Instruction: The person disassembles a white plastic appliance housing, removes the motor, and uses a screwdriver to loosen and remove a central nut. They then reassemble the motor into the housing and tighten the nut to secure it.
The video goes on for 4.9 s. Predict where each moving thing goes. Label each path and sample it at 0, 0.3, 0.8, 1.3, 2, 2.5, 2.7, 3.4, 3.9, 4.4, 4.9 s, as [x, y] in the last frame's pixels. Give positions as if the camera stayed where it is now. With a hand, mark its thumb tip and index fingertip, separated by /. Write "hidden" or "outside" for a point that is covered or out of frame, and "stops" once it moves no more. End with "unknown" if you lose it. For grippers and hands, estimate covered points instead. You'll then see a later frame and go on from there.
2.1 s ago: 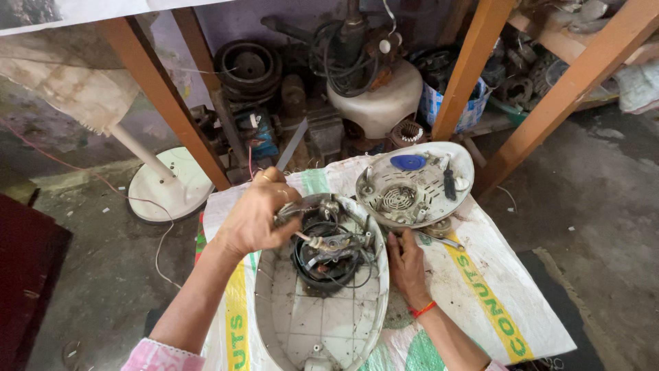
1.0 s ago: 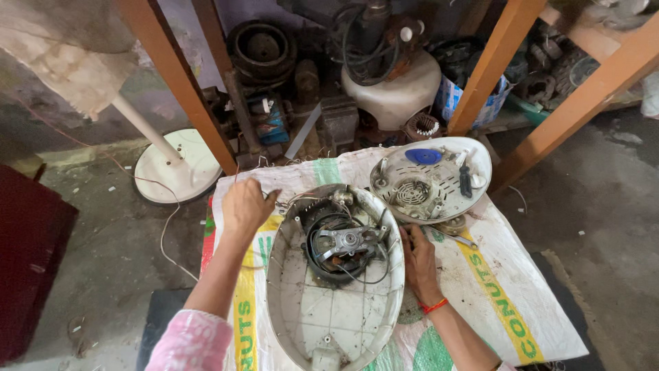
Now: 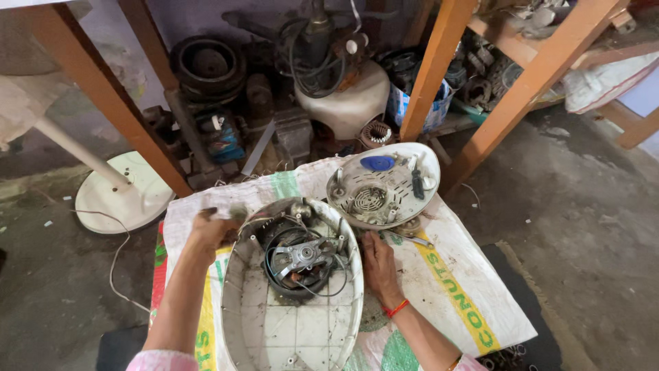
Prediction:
white rotary switch with wires: [229, 218] [199, 208] [186, 229] [228, 228] [288, 232] [281, 230] [221, 231] [189, 243] [198, 232] [201, 236] [209, 241]
left hand: [238, 223]/[222, 210] [228, 220]/[212, 203] [217, 235]/[178, 210] [248, 238]/[225, 214] [276, 249]/[273, 223] [271, 243]/[265, 221] [234, 231]/[211, 222] [209, 237]/[195, 241] [223, 232]/[222, 226] [231, 245]/[211, 219] [235, 246]/[223, 228]

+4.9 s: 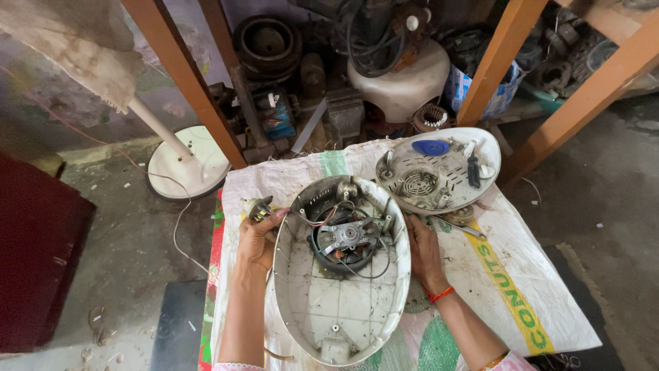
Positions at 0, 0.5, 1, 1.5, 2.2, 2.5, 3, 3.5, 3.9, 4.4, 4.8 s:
white oval plastic housing: [342, 270] [340, 270] [339, 269] [337, 270] [339, 266] [336, 267] [332, 267] [328, 264] [327, 268] stops
white rotary switch with wires: [258, 209] [267, 213] [273, 212] stops
white vented base cover: [439, 170] [439, 170] [439, 170] [439, 170] [439, 170] [439, 170] [439, 170] [431, 165] [430, 166] [430, 179] [437, 191]
left hand: [282, 216]/[271, 198] [280, 211]/[248, 207] [326, 214]/[337, 195] [328, 205]/[317, 215] [276, 192]/[279, 188] [252, 235]/[261, 251] [262, 234]/[264, 246] [267, 233]/[264, 244] stops
right hand: [404, 221]/[403, 225] [402, 221]/[402, 223] [404, 220]/[404, 226] [402, 220]/[402, 223] [407, 216]/[404, 225] [424, 212]/[415, 223] [405, 226]/[405, 227] [434, 207]/[417, 219] [419, 200]/[409, 214] [457, 221]/[445, 231] [472, 227]/[462, 252]

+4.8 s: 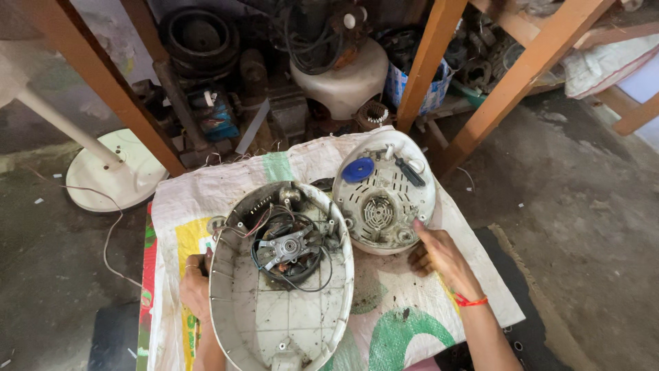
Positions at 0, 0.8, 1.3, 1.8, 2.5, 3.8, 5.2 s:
round grimy metal disc: hidden [429, 222] [435, 216] [440, 246] [392, 281] stops
left hand: [212, 253]/[208, 262] [210, 254]/[206, 261] [210, 252]/[206, 262] [211, 253]/[206, 261] [213, 254]/[209, 262] [209, 252]/[206, 262] [258, 231]/[245, 199]
right hand: [418, 224]/[411, 248] [415, 224]/[428, 189] [406, 230]/[442, 192] [428, 253]/[448, 236] [381, 207]/[390, 200] [380, 206]/[378, 195] [290, 244]/[294, 199]

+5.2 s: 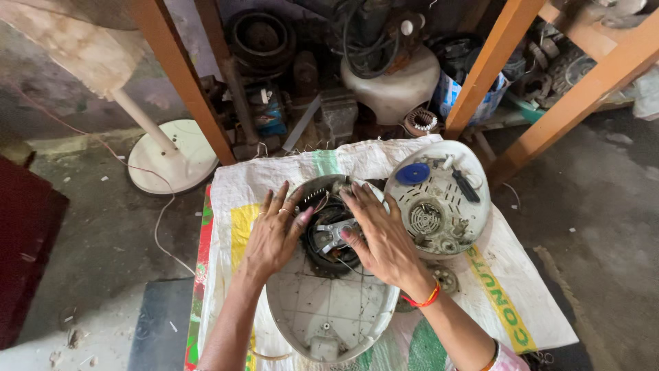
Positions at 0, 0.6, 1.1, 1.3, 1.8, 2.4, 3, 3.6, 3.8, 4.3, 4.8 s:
electric motor with metal bracket: [339, 234] [338, 234] [339, 236] [338, 236] [339, 229] [327, 225] stops
left hand: [309, 217]/[298, 187] [319, 235]/[295, 195] [320, 231]/[297, 200] [319, 229]/[294, 200] [325, 247]/[320, 197] [311, 237]/[308, 203] [308, 235]/[304, 201] [308, 238]/[303, 200] [311, 240]/[304, 203] [314, 235]/[300, 206] [314, 237]/[300, 207]
right hand: [341, 231]/[347, 189] [330, 251]/[340, 204] [336, 260]/[341, 212] [337, 255]/[341, 210] [339, 242]/[351, 193] [327, 245]/[325, 197] [330, 245]/[334, 195] [341, 223]/[344, 210] [343, 222]/[347, 216] [358, 208]/[353, 204] [359, 205]/[360, 206]

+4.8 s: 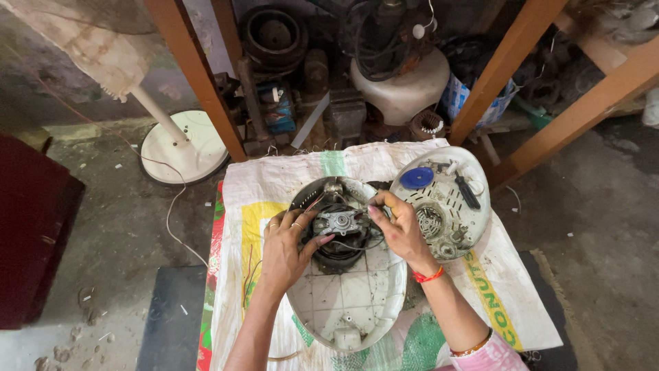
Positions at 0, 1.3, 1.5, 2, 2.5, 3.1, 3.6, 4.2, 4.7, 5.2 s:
left hand: [327, 236]/[315, 208] [355, 230]/[347, 202] [345, 227]/[337, 204] [338, 220]/[330, 201] [337, 222]/[331, 202] [339, 222]/[331, 203] stops

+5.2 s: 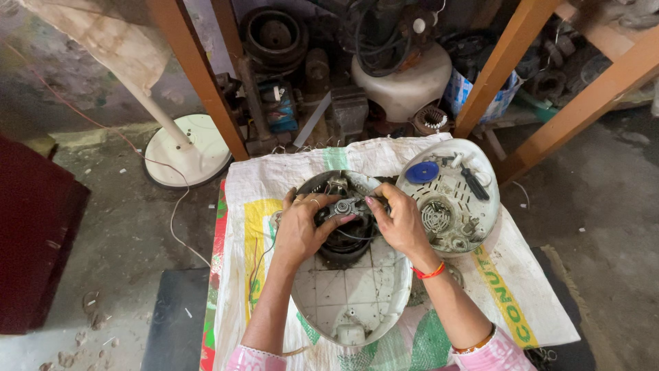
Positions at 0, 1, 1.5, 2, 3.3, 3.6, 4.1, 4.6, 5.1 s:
right hand: [368, 197]/[375, 198] [371, 196]/[376, 197] [379, 195]/[379, 195] [378, 201]/[380, 201] [376, 203]/[376, 201] [375, 206]/[377, 206] [374, 203]/[376, 201] [375, 200]/[376, 191] [351, 225]/[353, 199]

